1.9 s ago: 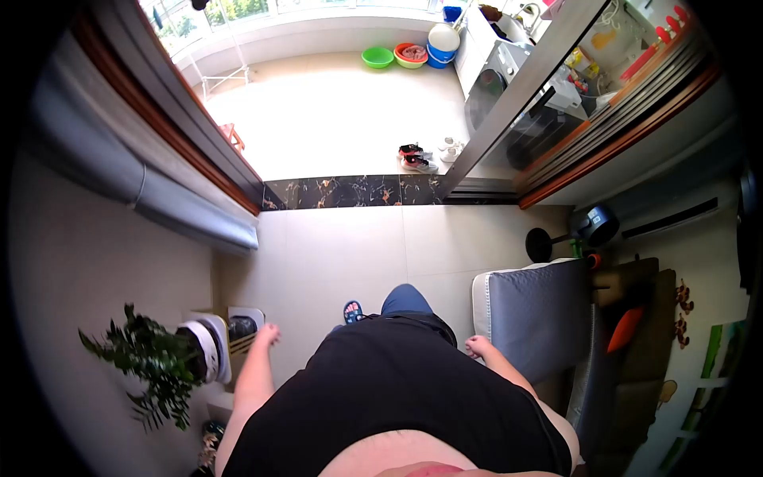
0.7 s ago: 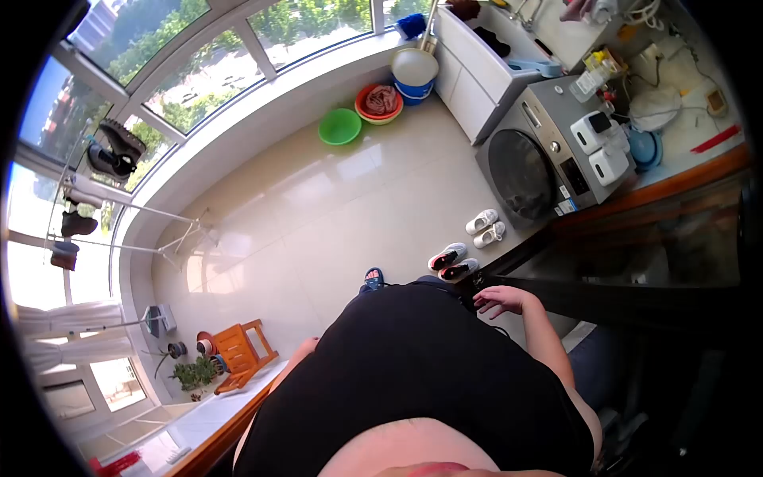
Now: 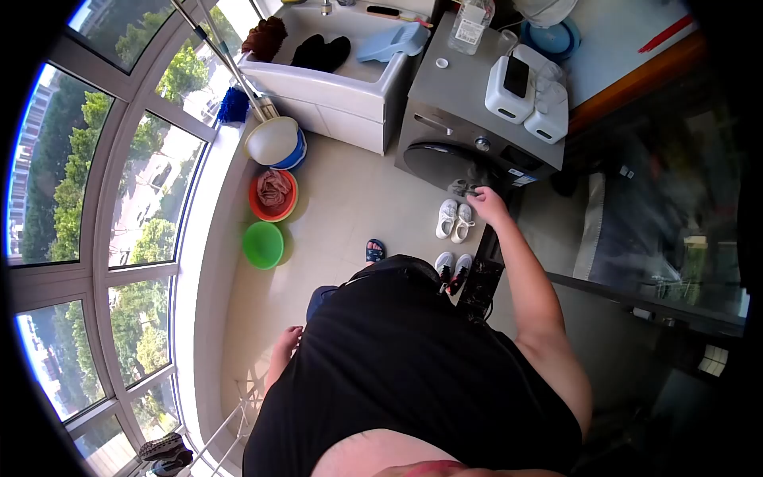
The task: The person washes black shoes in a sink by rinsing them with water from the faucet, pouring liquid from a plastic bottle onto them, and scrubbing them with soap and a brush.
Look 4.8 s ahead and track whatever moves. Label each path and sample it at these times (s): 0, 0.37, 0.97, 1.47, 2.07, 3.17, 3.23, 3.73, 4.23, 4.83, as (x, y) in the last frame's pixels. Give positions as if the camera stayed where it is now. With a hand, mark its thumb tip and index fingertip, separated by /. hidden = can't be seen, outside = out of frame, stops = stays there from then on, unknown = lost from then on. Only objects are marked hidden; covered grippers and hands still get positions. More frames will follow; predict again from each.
chrome gooseneck faucet: (325, 6) (325, 6) (325, 6) (325, 6) (325, 6) (325, 6) (325, 6) (325, 6) (325, 6) outside
left hand: (298, 325)/(301, 322) (279, 268)/(282, 269) (265, 152)/(268, 157) unknown
right hand: (467, 197)/(475, 191) (503, 84)/(521, 80) (480, 100)/(500, 95) (505, 67)/(522, 64) (507, 75)/(527, 76) (457, 77)/(463, 74) (454, 78)/(458, 74) (441, 77)/(438, 76) (415, 65)/(412, 63) (340, 24)/(342, 25)

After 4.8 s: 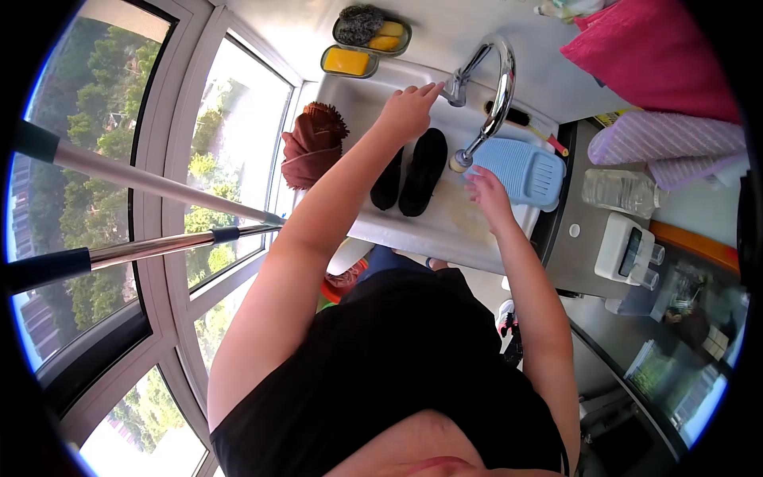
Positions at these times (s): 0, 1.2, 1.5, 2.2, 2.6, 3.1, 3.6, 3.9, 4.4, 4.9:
left hand: (421, 109)/(438, 86) (470, 167)/(472, 178) (436, 157)/(447, 160) (398, 159)/(404, 160) (376, 173)/(380, 171) (370, 183)/(375, 178) (385, 186)/(388, 181) (401, 194)/(398, 187) (426, 182)/(423, 188) (428, 182)/(422, 187)
right hand: (474, 177)/(471, 169) (440, 167)/(439, 174) (458, 162)/(448, 158) (464, 164)/(465, 155) (446, 153)/(449, 136) (443, 155)/(443, 139) (447, 154)/(451, 138) (443, 152)/(447, 136) (448, 183)/(462, 160) (426, 186)/(434, 171)

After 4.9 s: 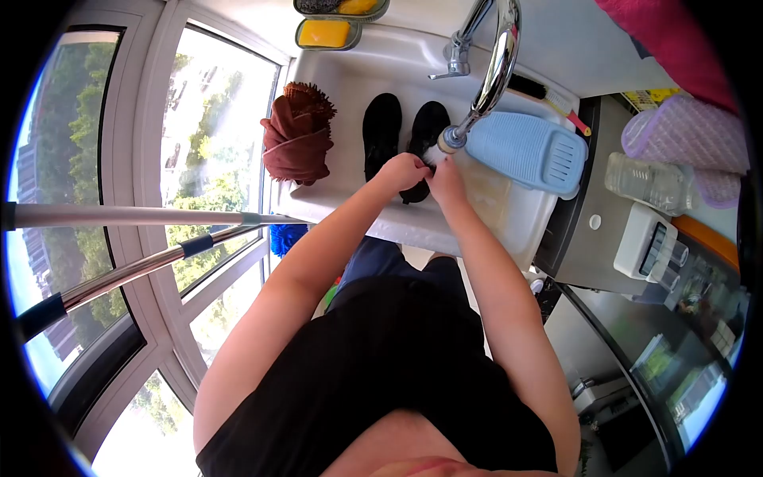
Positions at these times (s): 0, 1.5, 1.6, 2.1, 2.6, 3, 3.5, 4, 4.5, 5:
black shoe: (424, 145) (430, 137) (429, 135) (403, 139) (394, 151) (412, 155) (421, 148) (419, 128) (424, 132) (441, 153)
left hand: (427, 166)/(421, 171) (427, 174)/(409, 168) (422, 176)/(406, 175) (425, 177)/(407, 163) (415, 153)/(409, 146) (424, 165)/(407, 149) (420, 137)/(438, 147) (435, 146)/(398, 127) (429, 161)/(404, 122) (418, 183)/(415, 145)
right hand: (426, 169)/(434, 152) (456, 156)/(455, 147) (456, 153)/(455, 144) (457, 151)/(456, 148) (436, 157)/(444, 146) (448, 163)/(450, 156) (456, 158)/(452, 151) (444, 173)/(450, 164) (437, 174)/(442, 166) (459, 175)/(455, 171)

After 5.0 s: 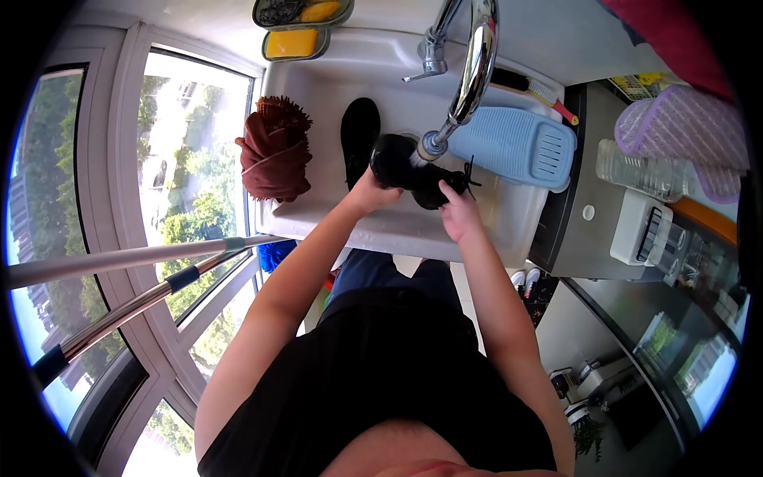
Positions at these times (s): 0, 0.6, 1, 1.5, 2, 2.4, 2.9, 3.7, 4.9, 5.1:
black shoe: (417, 172) (432, 179) (438, 178) (406, 151) (401, 165) (404, 160) (417, 176) (449, 188) (414, 176) (414, 176)
chrome gooseneck faucet: (480, 54) (480, 54) (480, 54) (480, 54) (480, 54) (480, 54) (480, 54) (480, 54) (427, 39) (431, 37)
left hand: (401, 191)/(395, 150) (399, 147)/(410, 160) (417, 146)/(416, 149) (402, 127)/(376, 118) (390, 153)/(392, 143) (390, 172)/(392, 148) (416, 136)/(417, 142) (383, 193)/(373, 178) (358, 152)/(355, 149) (361, 135)/(353, 123)
right hand: (443, 178)/(439, 173) (418, 202)/(425, 193) (418, 229)/(425, 205) (438, 196)/(456, 165) (430, 196)/(442, 156) (408, 176)/(422, 142) (426, 209)/(449, 159) (480, 196)/(475, 183) (360, 138)/(376, 120) (359, 136)/(376, 117)

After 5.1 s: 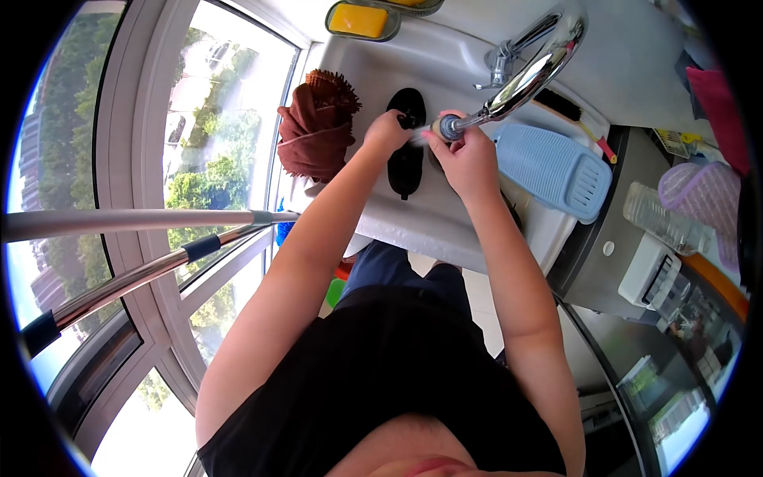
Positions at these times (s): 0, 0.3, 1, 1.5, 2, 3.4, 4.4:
black shoe: (407, 145) (405, 138) (415, 132) (417, 141) (403, 139) (440, 134) (424, 145)
left hand: (410, 129)/(403, 115) (403, 167)/(384, 128) (407, 141)/(400, 148) (414, 141)/(401, 130) (381, 130)/(387, 142) (431, 175)/(426, 114) (394, 128)/(414, 131)
right hand: (425, 133)/(444, 118) (435, 166)/(455, 136) (420, 185)/(424, 178) (426, 191)/(424, 185) (418, 192)/(417, 168) (469, 134)/(465, 134) (450, 207)/(463, 174)

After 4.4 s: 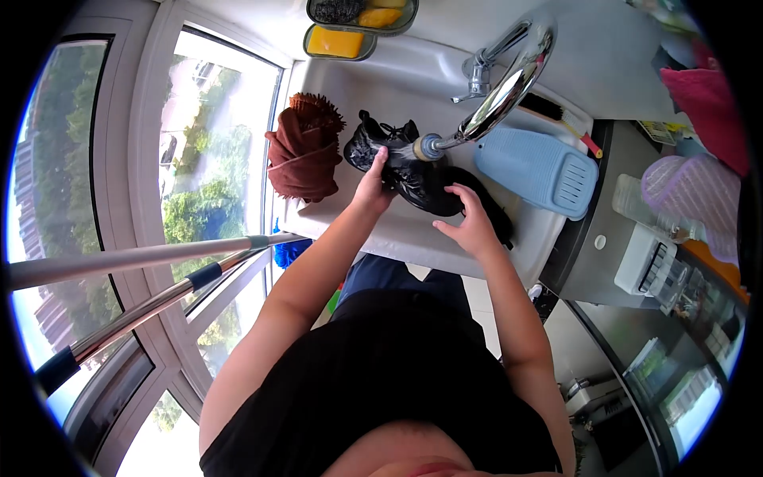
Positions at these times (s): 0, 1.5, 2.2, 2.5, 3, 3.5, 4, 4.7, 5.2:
black shoe: (403, 169) (457, 186) (423, 176) (411, 180) (422, 183) (458, 199) (475, 210) (476, 214) (469, 208)
chrome gooseneck faucet: (522, 78) (522, 78) (522, 78) (509, 65) stops
left hand: (379, 145)/(398, 145) (409, 147)/(413, 131) (384, 147)/(385, 123) (374, 156)/(374, 131) (365, 163)/(365, 138) (428, 183)/(422, 150) (447, 174)/(438, 138) (425, 190)/(420, 157) (416, 211)/(423, 205)
right hand: (438, 218)/(448, 185) (486, 239)/(501, 221) (479, 150)/(470, 121) (450, 91)/(454, 78) (460, 206)/(472, 182) (490, 242)/(500, 215) (483, 286)/(493, 250) (517, 232)/(520, 214) (512, 226)/(515, 208)

